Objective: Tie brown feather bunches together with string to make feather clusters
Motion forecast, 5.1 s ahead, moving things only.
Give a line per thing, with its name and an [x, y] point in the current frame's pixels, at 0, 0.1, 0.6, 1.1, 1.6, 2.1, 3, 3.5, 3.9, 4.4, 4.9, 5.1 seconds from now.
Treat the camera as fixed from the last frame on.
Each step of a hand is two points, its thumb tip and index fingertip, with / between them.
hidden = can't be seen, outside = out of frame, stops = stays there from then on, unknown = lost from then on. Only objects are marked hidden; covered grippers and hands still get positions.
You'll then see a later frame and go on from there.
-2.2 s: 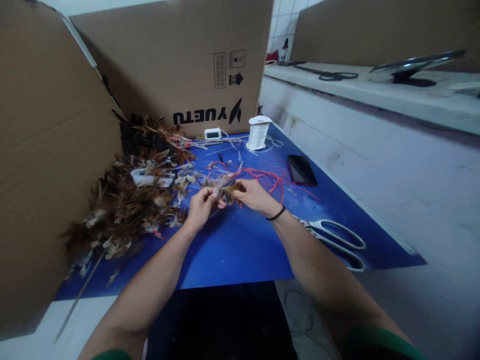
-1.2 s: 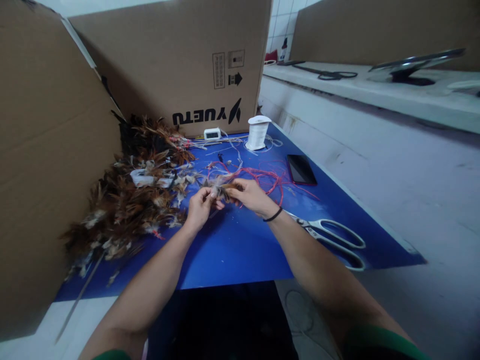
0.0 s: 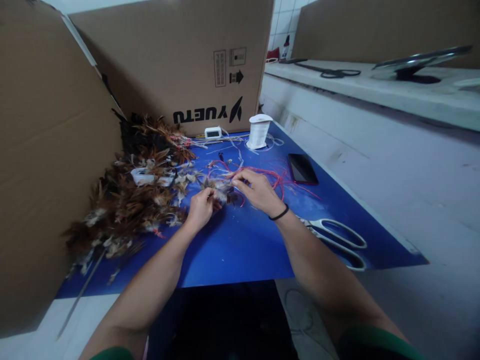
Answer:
small brown feather bunch: [221, 191] [222, 191] [225, 194] [228, 197] [228, 196] [231, 198] [230, 197] [230, 197] [233, 198] stops
left hand: [217, 195]/[219, 199] [217, 196]/[220, 200] [217, 193]/[220, 197] [218, 199]/[225, 197] [219, 200]/[225, 200] stops
right hand: [236, 181]/[233, 184] [235, 182]/[233, 184] [237, 185]/[230, 186] [233, 190]/[226, 194] [237, 185]/[229, 185] [239, 182]/[232, 180] [236, 185]/[229, 186] [237, 184]/[230, 184] [239, 181]/[233, 181] [235, 190]/[231, 190] [234, 196]/[228, 195] [233, 192]/[230, 193]

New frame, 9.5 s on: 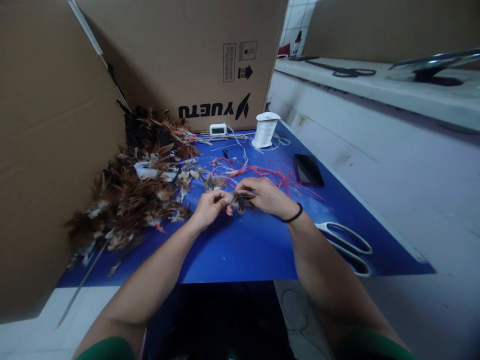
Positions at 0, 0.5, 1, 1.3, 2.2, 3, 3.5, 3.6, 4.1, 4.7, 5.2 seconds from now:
small brown feather bunch: [239, 199] [236, 198] [231, 186] [236, 187] [234, 187] [234, 188] [235, 188] [236, 188] [233, 186] [219, 178] [202, 169]
left hand: [233, 197]/[230, 204] [232, 196]/[230, 202] [227, 194]/[224, 196] [230, 197]/[226, 199] [230, 196]/[225, 197] [228, 194]/[226, 196] [227, 190]/[230, 199] [228, 191]/[230, 200] [227, 194]/[225, 201] [220, 189]/[217, 193] [206, 180]/[205, 184]
right hand: [240, 195]/[238, 198] [237, 190]/[232, 192] [227, 200]/[225, 192] [227, 199]/[224, 191] [225, 194]/[226, 192] [224, 194]/[228, 194] [226, 191]/[228, 190] [226, 192]/[228, 191] [226, 196]/[227, 186] [241, 178]/[242, 176] [239, 191]/[237, 191]

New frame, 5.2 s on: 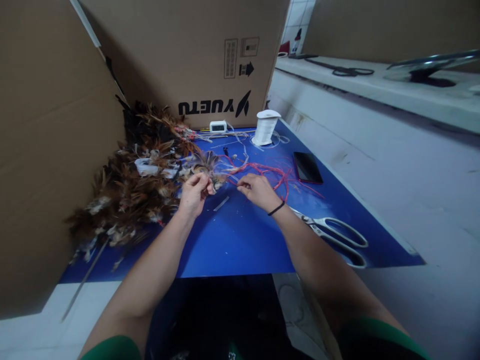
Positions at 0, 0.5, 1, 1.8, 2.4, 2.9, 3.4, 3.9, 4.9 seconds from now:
small brown feather bunch: [205, 165] [202, 165] [193, 163] [215, 171] [207, 172] [221, 175] [226, 180] [216, 175] [218, 177]
left hand: [209, 176]/[208, 181] [207, 173]/[204, 179] [199, 169]/[197, 176] [217, 180]/[213, 183] [208, 175]/[206, 178] [219, 181]/[217, 184] [225, 186]/[222, 191] [215, 183]/[215, 184] [220, 185]/[219, 186]
right hand: [241, 188]/[238, 188] [223, 206]/[223, 205] [222, 184]/[220, 184] [227, 190]/[224, 188] [229, 185]/[227, 178] [223, 191]/[222, 171] [221, 196]/[222, 179] [221, 190]/[222, 181] [224, 185]/[220, 186]

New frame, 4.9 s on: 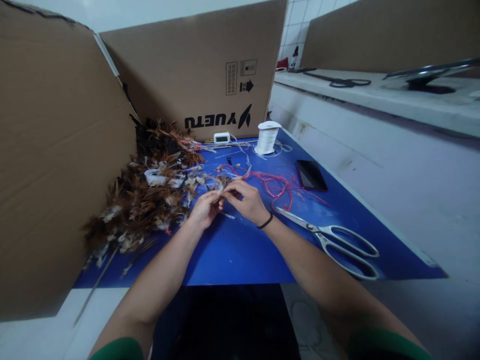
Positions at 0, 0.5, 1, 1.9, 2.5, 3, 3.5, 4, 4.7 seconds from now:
small brown feather bunch: [222, 186] [224, 187] [224, 187] [225, 184] [201, 172] [216, 181] [221, 184] [221, 183] [219, 179]
left hand: [223, 193]/[223, 195] [225, 194]/[226, 195] [226, 195]/[226, 196] [227, 195]/[225, 200] [205, 179]/[201, 184] [220, 190]/[219, 190] stops
right hand: [227, 194]/[223, 194] [228, 190]/[229, 188] [227, 192]/[228, 190] [236, 182]/[237, 179] [238, 186]/[237, 185] [224, 198]/[224, 196] [223, 196]/[228, 197] stops

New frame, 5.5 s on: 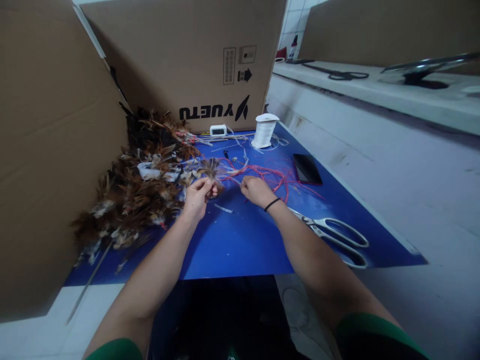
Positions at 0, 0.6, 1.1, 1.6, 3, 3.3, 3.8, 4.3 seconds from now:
small brown feather bunch: [211, 171] [212, 174] [216, 177] [219, 186] [225, 181] [226, 182] [222, 180] [221, 180]
left hand: [213, 181]/[213, 183] [216, 182]/[216, 184] [218, 184]/[218, 185] [219, 193]/[222, 198] [218, 185]/[222, 192] stops
right hand: [244, 186]/[242, 188] [235, 187]/[232, 186] [235, 187]/[230, 186] [233, 187]/[224, 193] [226, 193]/[226, 193] [225, 192]/[224, 192] [221, 192]/[222, 196] [221, 186]/[224, 189]

